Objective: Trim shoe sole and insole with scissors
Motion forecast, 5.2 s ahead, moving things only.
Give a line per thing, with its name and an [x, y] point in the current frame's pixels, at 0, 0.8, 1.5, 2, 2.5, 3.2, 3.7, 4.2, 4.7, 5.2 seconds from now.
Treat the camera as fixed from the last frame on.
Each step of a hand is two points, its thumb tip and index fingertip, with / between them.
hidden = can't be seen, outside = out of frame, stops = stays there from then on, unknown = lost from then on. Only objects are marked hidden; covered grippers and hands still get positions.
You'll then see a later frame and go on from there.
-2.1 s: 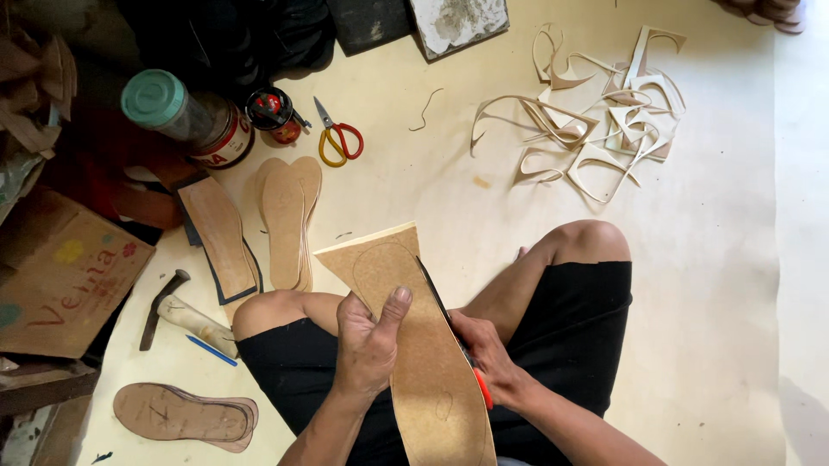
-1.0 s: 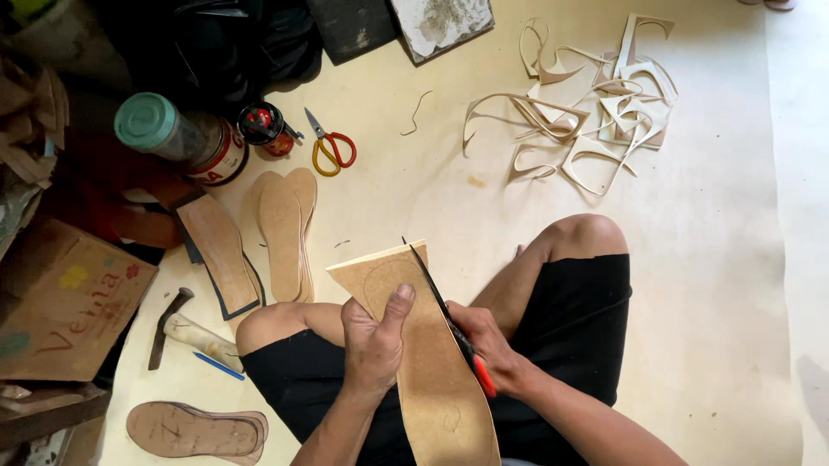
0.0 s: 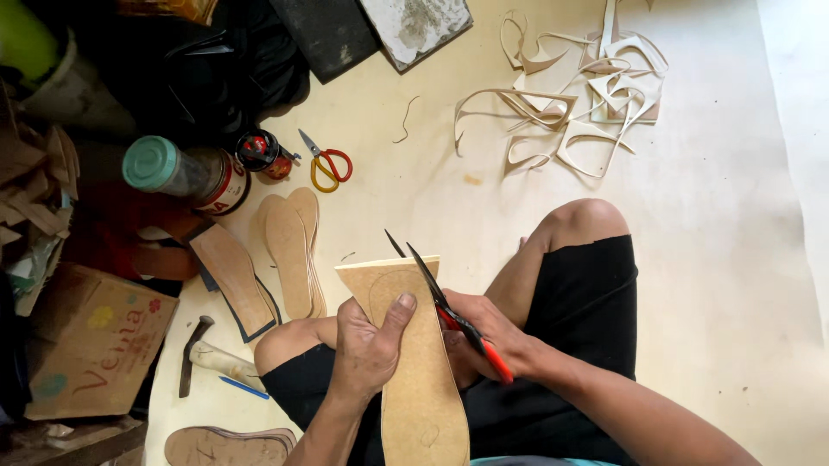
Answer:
large red-handled scissors: [451, 315] [462, 320] [475, 328] [487, 323] [451, 321] [448, 322] [454, 325] [458, 329] [464, 331] [471, 334]
tan insole with cream backing: [414, 373] [394, 377] [381, 393] [383, 391] [323, 310] [319, 318] [296, 315] [295, 287] [304, 269] [321, 259]
left hand: [409, 295]/[417, 293] [414, 308]/[422, 308] [426, 331]/[434, 335] [411, 348]/[423, 327] [405, 281]/[384, 260] [401, 303]/[374, 277] [401, 306]/[371, 279] [403, 309]/[396, 296] [406, 317]/[404, 296] [416, 327]/[416, 306]
right hand: [443, 330]/[448, 330] [465, 340]/[439, 338] [467, 354]/[468, 346] [498, 349]/[489, 353] [435, 339]/[437, 337] [432, 332]/[436, 333] [440, 338]/[437, 339] [444, 347]/[446, 353] [451, 352]/[452, 353] [453, 354]/[458, 345]

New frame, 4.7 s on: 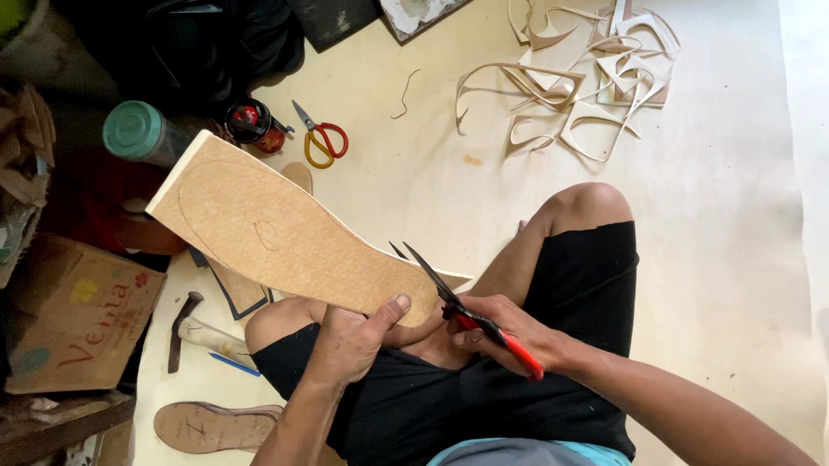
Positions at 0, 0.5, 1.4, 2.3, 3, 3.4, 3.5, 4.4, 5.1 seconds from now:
large red-handled scissors: [464, 313] [471, 317] [470, 322] [475, 330] [487, 333] [432, 270] [436, 288] [458, 316] [464, 311]
tan insole with cream backing: [298, 246] [316, 235] [339, 238] [358, 256] [378, 276] [383, 278] [379, 285] [393, 306] [410, 328]
left hand: [403, 298]/[401, 277] [414, 309]/[414, 287] [390, 287]/[382, 259] [411, 306]/[402, 290] [413, 303]/[397, 262] [413, 309]/[401, 265] [397, 304]/[387, 262] [380, 296]/[363, 254] [400, 308]/[391, 268]
right hand: [449, 335]/[451, 336] [452, 337]/[456, 328] [469, 337]/[473, 338] [456, 342]/[460, 340] [445, 341]/[448, 332] [441, 341]/[445, 333] [443, 342]/[453, 337] [449, 340]/[460, 337] [456, 322]/[463, 333]

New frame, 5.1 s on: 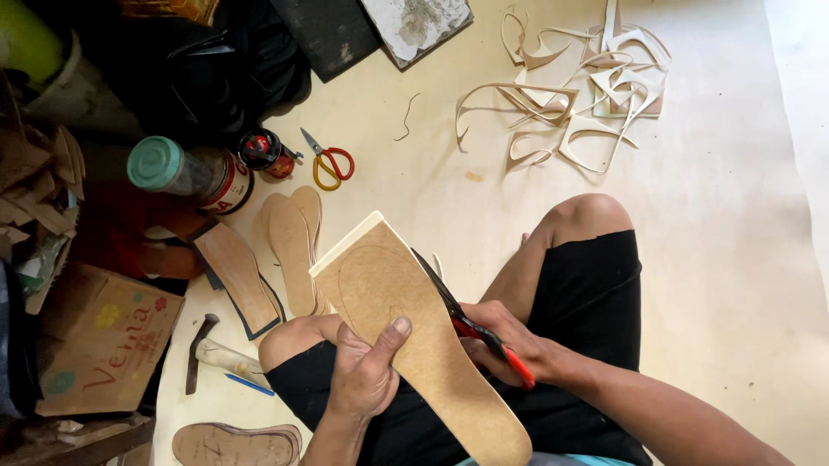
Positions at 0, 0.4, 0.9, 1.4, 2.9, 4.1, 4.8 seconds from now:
tan insole with cream backing: [414, 339] [419, 347] [407, 339] [408, 340] [416, 360] [405, 377] [392, 394]
left hand: [405, 320]/[395, 281] [409, 327]/[407, 288] [370, 296]/[364, 259] [369, 299]/[355, 263] [393, 296]/[398, 273] [407, 307]/[421, 297] [415, 330]/[421, 335]
right hand: [459, 332]/[466, 342] [464, 332]/[471, 338] [456, 334]/[460, 336] [446, 335]/[456, 340] [452, 322]/[463, 325] [459, 333]/[466, 334] [467, 349]/[477, 341]

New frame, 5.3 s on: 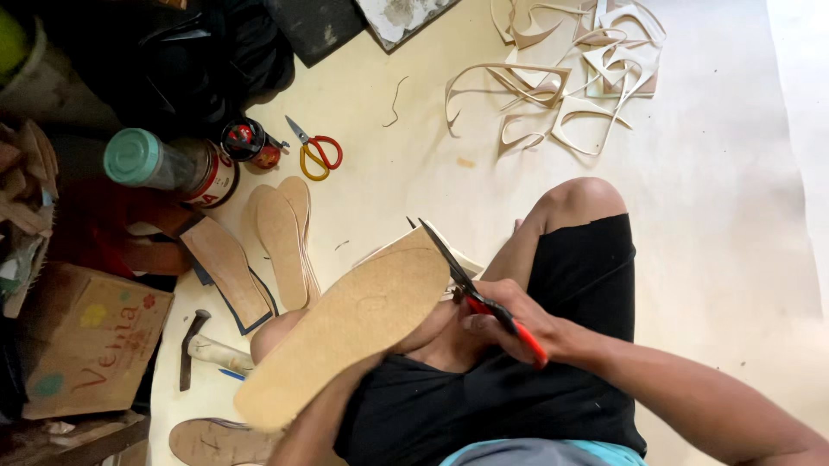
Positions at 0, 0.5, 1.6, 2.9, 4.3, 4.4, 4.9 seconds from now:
large red-handled scissors: [475, 298] [449, 305] [442, 313] [453, 321] [456, 322] [457, 324] [459, 328]
tan insole with cream backing: [347, 326] [308, 334] [291, 329] [265, 309] [305, 288] [306, 288] [317, 292]
left hand: [384, 313]/[380, 277] [395, 291]/[377, 276] [388, 301]/[378, 289] [390, 321]/[382, 304] [381, 318]/[355, 277] [380, 320]/[356, 277] [384, 328]/[371, 291]
right hand: [462, 318]/[473, 325] [432, 325]/[441, 326] [434, 328]/[430, 327] [446, 341]/[452, 343] [462, 344]/[470, 342] [464, 344]/[468, 346] [459, 343]/[463, 349]

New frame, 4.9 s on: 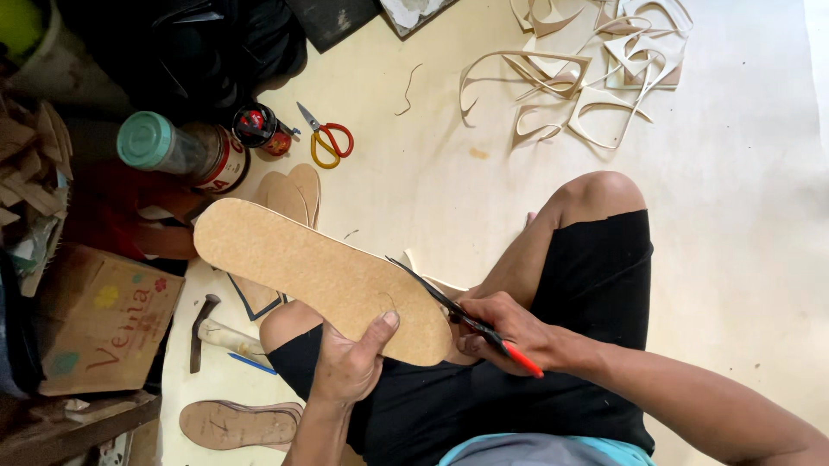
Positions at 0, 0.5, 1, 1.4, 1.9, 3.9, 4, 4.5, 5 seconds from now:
large red-handled scissors: [466, 320] [473, 324] [470, 316] [478, 285] [460, 299] [472, 244] [469, 246] [467, 249] [489, 245]
tan insole with cream backing: [324, 278] [328, 279] [337, 276] [338, 275] [347, 284] [274, 233] stops
cream offcut strip: [417, 265] [417, 265] [417, 265] [417, 265] [417, 265] [417, 265] [417, 265] [417, 265] [401, 220]
left hand: [390, 317]/[378, 280] [394, 319]/[377, 278] [398, 319]/[384, 277] [391, 308]/[371, 266] [394, 315]/[391, 293] [306, 256]/[263, 222] [299, 263]/[259, 225] [358, 259]/[348, 218] [409, 235]/[408, 232]
right hand: [466, 335]/[470, 340] [471, 337]/[473, 344] [470, 338]/[466, 334] [463, 302]/[470, 309] [445, 305]/[457, 305] [490, 276]/[502, 285] [456, 268]/[459, 273] [453, 270]/[449, 273] [471, 247]/[465, 260]

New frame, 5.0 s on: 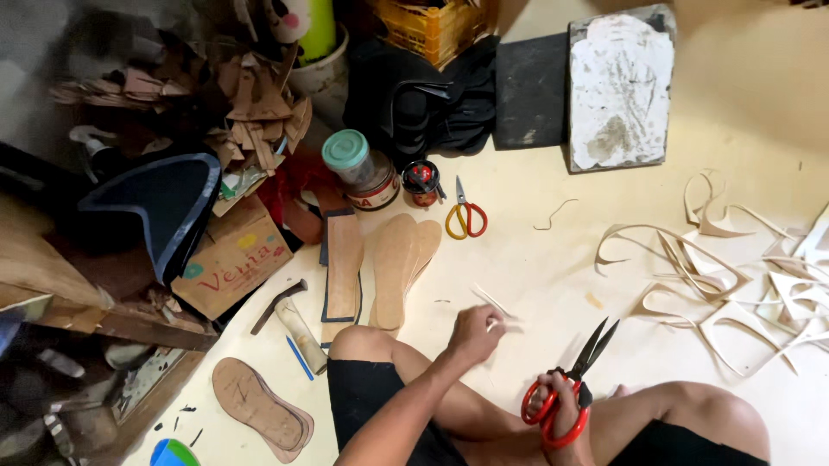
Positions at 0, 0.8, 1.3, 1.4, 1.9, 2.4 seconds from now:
large red-handled scissors: [571, 382] [536, 382] [542, 377] [539, 375] [507, 382] [527, 399]
tan insole with black backing: [342, 265] [342, 265] [347, 264] [346, 267] [320, 288] [365, 338]
left hand: [505, 329]/[505, 326] [409, 281]/[395, 257] [359, 310]/[323, 295] [356, 316]/[323, 306] [278, 325]/[278, 328] [261, 325]/[267, 329]
right hand: [552, 374]/[539, 381] [516, 383]/[524, 400] [362, 327]/[358, 336] [366, 328]/[358, 336] [489, 389]/[503, 411] [506, 400]/[518, 423]

